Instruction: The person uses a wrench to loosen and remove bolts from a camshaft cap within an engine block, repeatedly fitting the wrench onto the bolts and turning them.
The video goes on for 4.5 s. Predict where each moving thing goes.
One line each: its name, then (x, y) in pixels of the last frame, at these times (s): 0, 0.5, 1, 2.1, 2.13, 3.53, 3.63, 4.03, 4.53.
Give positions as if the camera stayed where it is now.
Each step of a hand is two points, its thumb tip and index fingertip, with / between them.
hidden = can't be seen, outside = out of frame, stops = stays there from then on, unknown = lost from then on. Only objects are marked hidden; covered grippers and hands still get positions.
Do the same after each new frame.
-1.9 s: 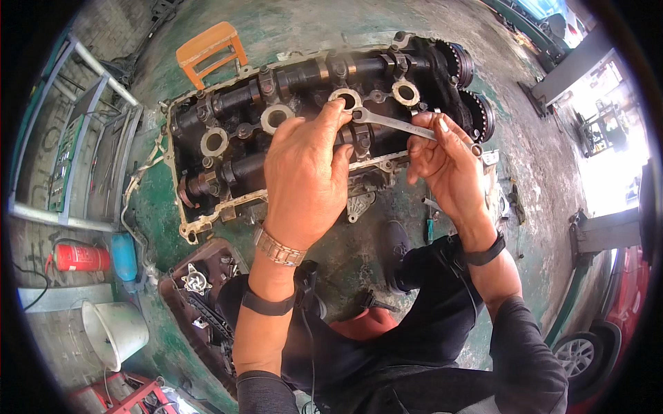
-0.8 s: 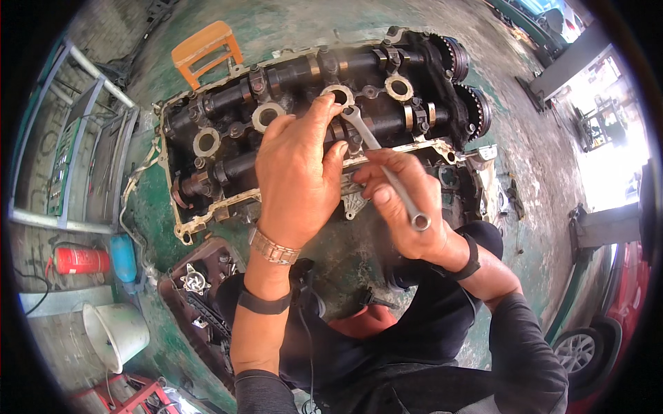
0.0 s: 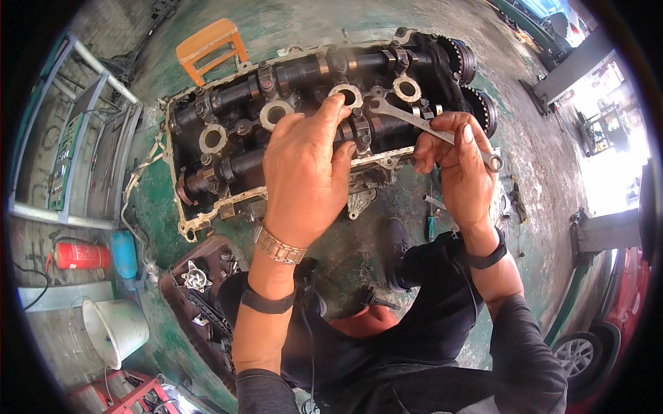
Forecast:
silver combination wrench: (435, 130) (424, 127) (421, 117) (416, 126) (416, 125) (436, 133) (438, 134) (415, 139) (361, 150)
left hand: (344, 146)/(342, 95) (345, 147)/(343, 96) (345, 146)/(343, 97) (346, 151)/(353, 100) (346, 151)/(352, 101) (308, 121)/(304, 88) (283, 115)/(271, 86) (272, 131)/(261, 94) (274, 174)/(259, 115)
right hand: (463, 127)/(428, 122) (453, 117)/(420, 118) (456, 107)/(422, 109) (437, 119)/(413, 118) (436, 119)/(412, 118) (486, 151)/(441, 122) (492, 142)/(445, 120) (453, 131)/(420, 129) (397, 139)/(364, 143)

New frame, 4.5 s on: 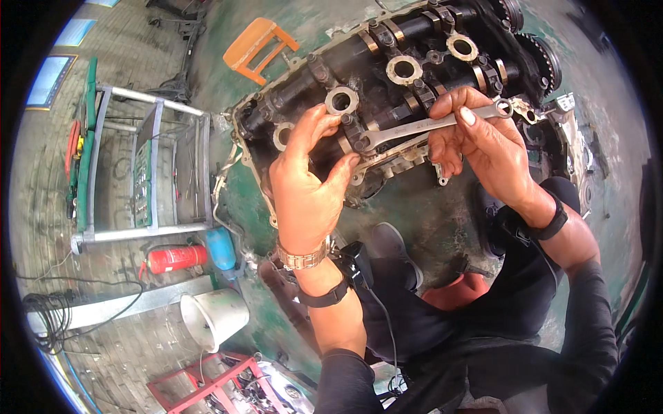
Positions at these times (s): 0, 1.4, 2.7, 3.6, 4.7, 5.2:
silver combination wrench: (432, 123) (425, 168) (437, 129) (412, 191) (428, 130) (415, 187)
left hand: (354, 158)/(323, 106) (348, 150)/(321, 107) (349, 144)/(323, 106) stops
right hand: (465, 106)/(434, 115) (445, 193)/(420, 160) (459, 114)/(438, 117) (414, 233)/(412, 199) (444, 118)/(422, 122) (414, 231)/(411, 187)

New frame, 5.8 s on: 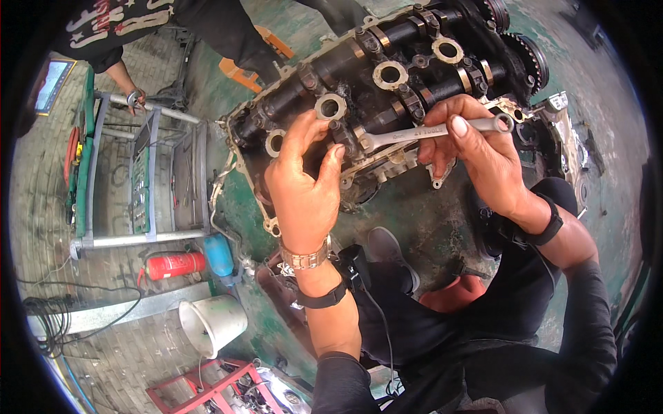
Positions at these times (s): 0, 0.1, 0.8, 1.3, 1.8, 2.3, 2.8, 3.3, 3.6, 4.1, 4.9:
silver combination wrench: (435, 130) (431, 128) (414, 160) (431, 169) (419, 133) (415, 148) (422, 183) (419, 133) (412, 124) (394, 195) (406, 112)
right hand: (454, 117)/(427, 122) (450, 113)/(424, 121) (429, 163)/(411, 150) (440, 193)/(425, 162) (436, 119)/(414, 124) (427, 140)/(413, 140) (428, 226)/(417, 182) (439, 116)/(414, 126) (426, 104)/(406, 117) (401, 247)/(399, 203) (431, 105)/(406, 105)

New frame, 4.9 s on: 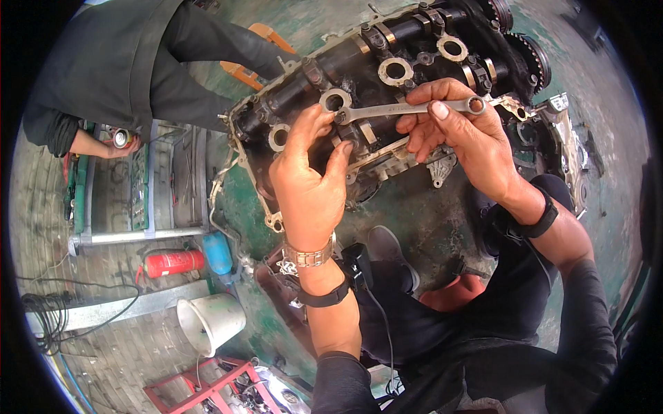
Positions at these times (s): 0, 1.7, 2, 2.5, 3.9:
silver combination wrench: (410, 108) (412, 108) (406, 103) (405, 92) (431, 117)
right hand: (436, 101)/(410, 101) (439, 99)/(415, 102) (433, 85)/(409, 96) (444, 76)/(420, 75) (459, 126)/(439, 110)

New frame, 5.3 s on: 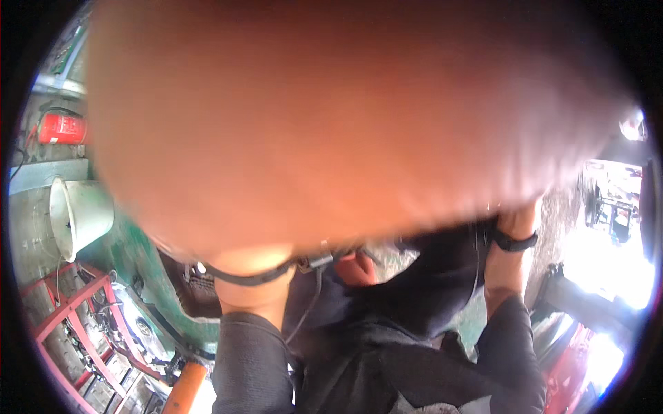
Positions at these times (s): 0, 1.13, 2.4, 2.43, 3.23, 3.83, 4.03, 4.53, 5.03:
silver combination wrench: hidden hidden hidden hidden (490, 70) (484, 70) (481, 88) (488, 102) (482, 81)
right hand: (568, 111)/(538, 78) (573, 118)/(543, 82) (567, 111)/(538, 81) (568, 111)/(539, 81) (547, 103)/(512, 78) (530, 91)/(502, 73) (514, 121)/(495, 99) (513, 132)/(497, 117) (520, 101)/(497, 84)

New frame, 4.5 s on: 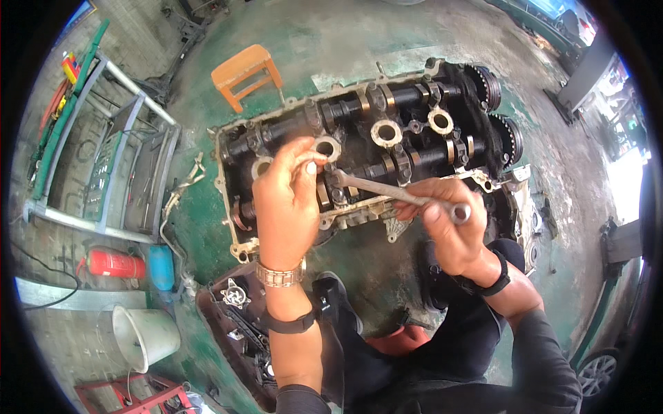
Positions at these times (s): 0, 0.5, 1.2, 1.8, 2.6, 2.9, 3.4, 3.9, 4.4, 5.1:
silver combination wrench: (399, 194) (398, 168) (390, 162) (388, 200) (402, 170) (396, 171) (393, 169) (390, 183) (367, 222) (397, 171)
left hand: (308, 161)/(309, 144) (310, 162)/(308, 143) (308, 167)/(307, 147) (307, 168)/(307, 147) (301, 164)/(286, 139) (302, 163)/(289, 146) (283, 161)/(287, 149) (305, 161)/(307, 143) (305, 162)/(308, 146) (310, 164)/(313, 148)
right hand: (425, 207)/(417, 194) (436, 161)/(414, 158) (421, 152)/(403, 154) (398, 229)/(400, 203) (437, 165)/(411, 162) (433, 165)/(407, 164) (430, 162)/(405, 160) (419, 191)/(401, 180) (366, 269)/(375, 231) (428, 166)/(406, 165)

